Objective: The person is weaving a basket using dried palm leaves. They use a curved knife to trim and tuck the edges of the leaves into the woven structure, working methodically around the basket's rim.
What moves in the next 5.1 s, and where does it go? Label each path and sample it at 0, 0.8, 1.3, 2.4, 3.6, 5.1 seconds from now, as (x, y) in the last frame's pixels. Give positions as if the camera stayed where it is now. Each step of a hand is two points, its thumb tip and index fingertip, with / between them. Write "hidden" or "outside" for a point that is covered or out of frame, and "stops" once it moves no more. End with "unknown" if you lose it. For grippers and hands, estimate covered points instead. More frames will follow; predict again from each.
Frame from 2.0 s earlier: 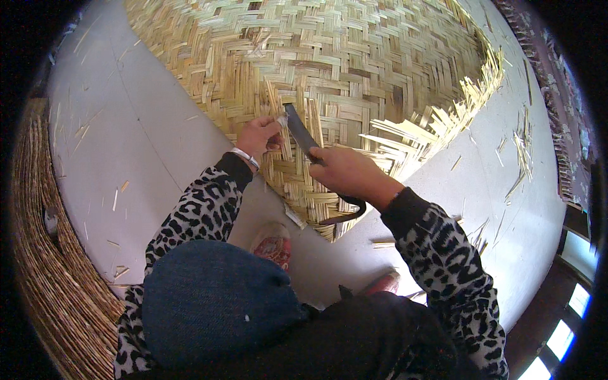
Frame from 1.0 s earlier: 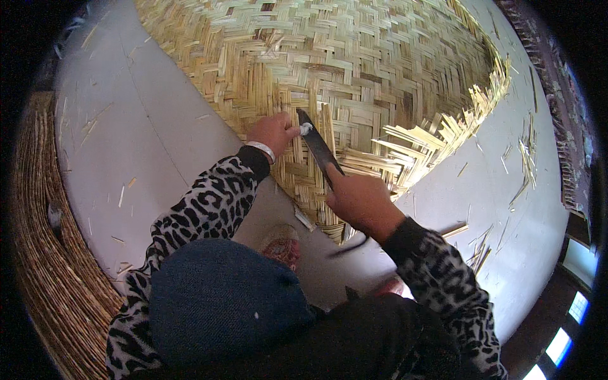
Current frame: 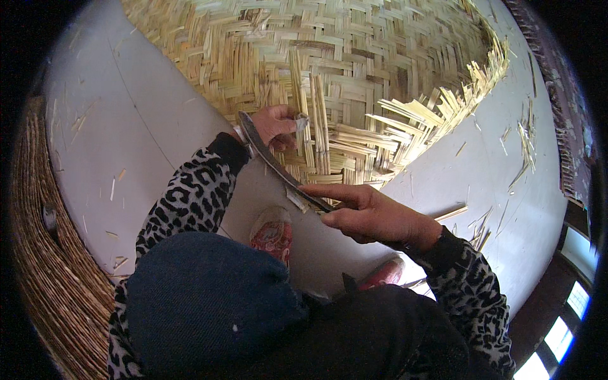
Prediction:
curved metal knife: (293, 182) (303, 174) (325, 150) (312, 136) (351, 160) (323, 154)
left hand: (299, 122)/(299, 125) (297, 128)/(291, 135) (291, 120)/(292, 127) (294, 113)/(289, 128) (306, 108)/(301, 114) (305, 112)/(299, 125)
right hand: (326, 220)/(304, 190) (324, 212)/(308, 183) (332, 161)/(319, 149) (310, 159)/(312, 136) (361, 196)/(351, 168) (323, 176)/(325, 152)

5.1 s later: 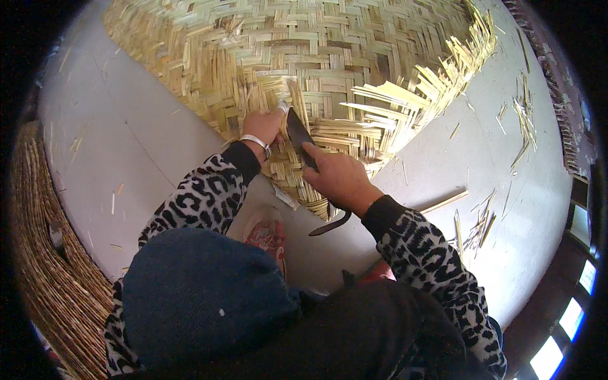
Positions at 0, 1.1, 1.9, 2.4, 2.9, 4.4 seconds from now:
curved metal knife: (306, 149) (348, 178) (344, 162) (339, 167) (326, 164) (358, 182)
left hand: (286, 110)/(281, 123) (283, 116)/(271, 118) (298, 115)/(291, 116) (303, 129)/(297, 131) (290, 117)/(291, 124) (299, 130)/(284, 130)
right hand: (307, 171)/(308, 148) (364, 212)/(357, 182) (351, 188)/(346, 168) (347, 194)/(344, 173) (332, 190)/(330, 166) (371, 216)/(366, 186)

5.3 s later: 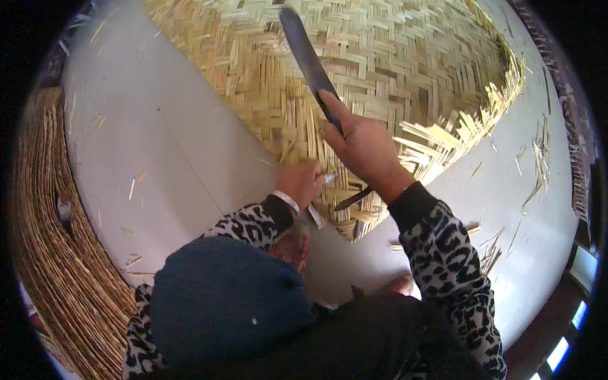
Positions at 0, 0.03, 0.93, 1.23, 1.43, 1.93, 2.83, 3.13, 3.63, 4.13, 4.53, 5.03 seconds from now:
curved metal knife: (324, 90) (319, 80) (369, 200) (399, 174) (521, 120) (455, 102) (459, 95) (520, 102) (487, 67) (482, 68) (482, 70) (483, 79)
left hand: (323, 179)/(313, 175) (324, 179)/(313, 175) (285, 165)/(282, 172) (299, 145)/(292, 151) (340, 196)/(342, 189) (414, 183)/(427, 149) (385, 175)/(407, 148) (385, 172)/(403, 148) (383, 176)/(392, 161) (388, 173)/(390, 158) (371, 168)/(378, 159) (388, 176)/(394, 163)
right hand: (331, 135)/(327, 103) (328, 127)/(325, 94) (386, 229)/(375, 203) (416, 220)/(413, 182) (499, 148)/(517, 124) (441, 124)/(443, 119) (453, 122)/(461, 106) (516, 126)/(521, 107) (479, 81)/(488, 72) (479, 87)/(479, 76) (481, 93)/(480, 87) (478, 102)/(479, 103)

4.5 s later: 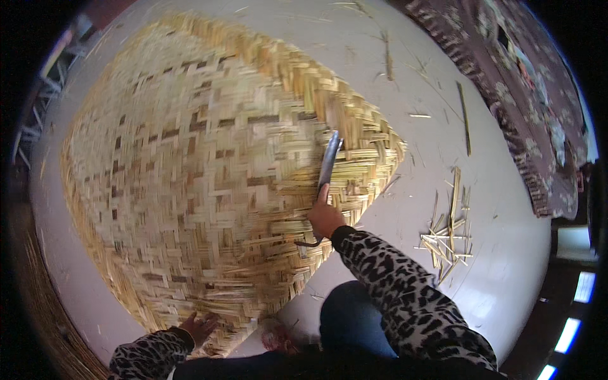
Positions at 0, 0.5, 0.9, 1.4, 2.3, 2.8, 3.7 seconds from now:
curved metal knife: (324, 182) (339, 182) (342, 179) (348, 167) (222, 316) (214, 319) (213, 321)
left hand: (207, 332)/(216, 321) (216, 338)/(224, 326) (226, 334)/(229, 323) (234, 333)/(233, 317) (202, 325)/(199, 325) (186, 329)/(184, 322) (197, 324)/(204, 323)
right hand: (319, 221)/(322, 208) (330, 220)/(335, 217) (338, 221)/(345, 217) (342, 207)/(342, 200) (252, 318)/(222, 307) (241, 320)/(214, 311) (226, 327)/(219, 312)

